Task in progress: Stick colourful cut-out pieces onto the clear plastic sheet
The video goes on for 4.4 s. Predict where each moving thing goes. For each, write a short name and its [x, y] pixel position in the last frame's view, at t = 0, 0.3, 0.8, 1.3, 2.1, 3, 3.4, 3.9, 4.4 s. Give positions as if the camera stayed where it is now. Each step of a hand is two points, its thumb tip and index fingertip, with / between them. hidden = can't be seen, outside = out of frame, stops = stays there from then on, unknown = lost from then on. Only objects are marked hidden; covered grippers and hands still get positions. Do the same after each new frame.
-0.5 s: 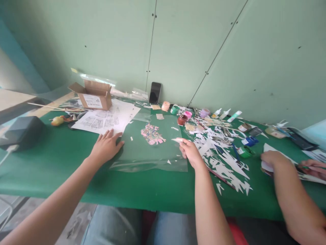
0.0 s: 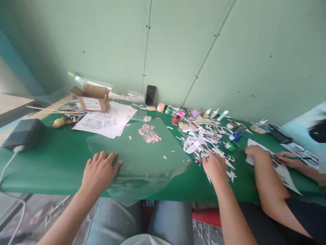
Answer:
clear plastic sheet: [140, 160] [140, 159] [140, 161] [139, 166] [136, 170] [137, 169] [139, 167] [141, 166] [146, 156]
red craft knife: [205, 155] [205, 163] [213, 160] [131, 137] hidden hidden hidden [144, 161] outside
left hand: [118, 160]/[114, 155] [127, 145]/[125, 135] [126, 147]/[123, 138] [125, 145]/[123, 142] [126, 146]/[127, 137] [128, 143]/[129, 136] [129, 143]/[130, 136] [131, 142]/[131, 135] [132, 140]/[133, 133]
right hand: [201, 155]/[201, 151] [206, 162]/[206, 164] [214, 161]/[212, 159] [135, 137]/[136, 136] [130, 138]/[132, 137] unknown

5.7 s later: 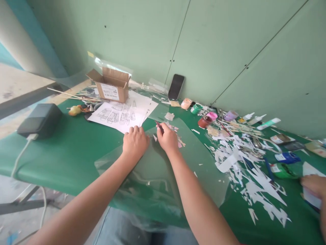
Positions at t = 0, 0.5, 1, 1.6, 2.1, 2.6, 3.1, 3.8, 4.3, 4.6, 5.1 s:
clear plastic sheet: [160, 174] [163, 174] [165, 176] [165, 173] [166, 172] [164, 170] [168, 175] [189, 163] [191, 163] [191, 165] [188, 159]
clear plastic offcut: hidden hidden hidden hidden hidden hidden hidden [133, 190] [94, 212] [46, 240] [108, 53]
red craft knife: [159, 127] [161, 127] [160, 128] [158, 131] [155, 130] [155, 130] [173, 121] [194, 159] [195, 157] [192, 159] [190, 159]
left hand: [147, 135]/[141, 134] [154, 132]/[147, 138] unknown
right hand: [159, 128]/[157, 127] [159, 128]/[157, 125] [155, 134]/[155, 127] [155, 132]/[154, 131] [154, 132]/[153, 128] [157, 131]/[155, 130] [168, 122]/[165, 123] [193, 160]/[192, 158] [195, 160]/[193, 158] [194, 160]/[191, 159] [192, 158]/[186, 157]

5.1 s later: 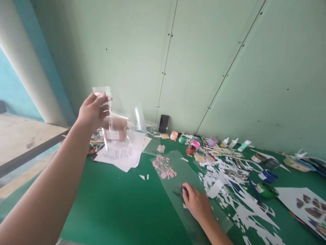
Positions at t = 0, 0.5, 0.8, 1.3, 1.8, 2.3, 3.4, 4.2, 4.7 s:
small cardboard box: [115, 129] [115, 129] [115, 129] [115, 129] [103, 114] [87, 96] [121, 129] stops
clear plastic sheet: [183, 191] [178, 183] [178, 183] [178, 183] [178, 183] [178, 183] [188, 191] [197, 174] [195, 179]
clear plastic offcut: [121, 122] [129, 132] [128, 139] [131, 153] [164, 167] [133, 133] [149, 142] stops
red craft knife: [185, 191] [156, 143] [153, 147] [168, 142] [178, 147] hidden [208, 234] [246, 227] outside
pink floral cut-out pieces: [164, 167] [164, 167] [164, 167] [164, 167] [164, 167] [164, 167] [164, 167] [169, 167] [171, 180]
left hand: [110, 97]/[106, 99] [115, 94]/[114, 94] [121, 107]/[118, 107] [130, 107]/[134, 110] unknown
right hand: [186, 189]/[182, 188] [158, 132]/[149, 136] [158, 133]/[146, 135] [159, 143]/[163, 147] [170, 147]/[169, 150] [138, 113]/[139, 112] [202, 242]/[199, 217] [235, 214]/[226, 210] [245, 230]/[235, 223]

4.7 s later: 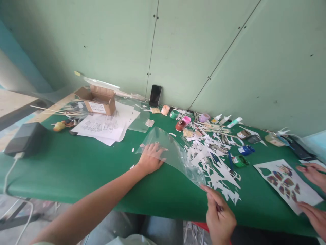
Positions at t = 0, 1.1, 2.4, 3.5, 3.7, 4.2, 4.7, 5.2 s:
clear plastic sheet: [173, 155] [158, 169] [132, 155] stops
red craft knife: [218, 206] [195, 223] [195, 147] [192, 141] [187, 142] [177, 145] [176, 144] [176, 148]
left hand: [163, 158]/[165, 149] [133, 172]/[141, 168] [175, 152]/[176, 143] [174, 156]/[174, 145] [173, 152]/[172, 144] stops
right hand: [208, 195]/[202, 189] [191, 212]/[178, 209] [197, 149]/[195, 143] [193, 142]/[193, 141] [186, 145]/[186, 144] [177, 145]/[176, 144] [177, 146]/[176, 145] [177, 150]/[176, 151]

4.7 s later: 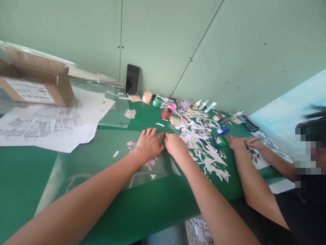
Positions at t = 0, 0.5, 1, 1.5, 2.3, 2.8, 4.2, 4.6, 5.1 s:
red craft knife: [166, 136] [166, 141] [170, 148] [173, 159] [178, 173] [193, 186] hidden [173, 128] [172, 126]
left hand: [163, 144]/[163, 134] [163, 143]/[162, 135] [164, 143]/[162, 134] [164, 143]/[163, 133] [165, 142]/[164, 132] [166, 144]/[164, 133] [166, 144]/[162, 129] [161, 138]/[157, 132] [158, 130]/[157, 132]
right hand: [167, 138]/[165, 138] [168, 143]/[166, 144] [172, 151]/[169, 151] [176, 162]/[172, 158] [182, 183]/[179, 172] [187, 185]/[187, 177] unknown

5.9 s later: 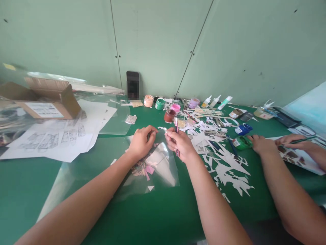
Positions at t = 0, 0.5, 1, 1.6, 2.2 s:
clear plastic sheet: [115, 170] [114, 171] [114, 171] [112, 184] [106, 175]
red craft knife: [176, 133] [178, 131] [177, 131] [166, 135] [158, 144]
left hand: [154, 132]/[157, 134] [155, 132]/[155, 135] [155, 132]/[156, 134] [160, 134]/[151, 143] [107, 130]/[109, 137]
right hand: [166, 132]/[168, 137] [166, 130]/[167, 134] [164, 132]/[167, 136] [155, 135]/[159, 142] [148, 141]/[151, 143]

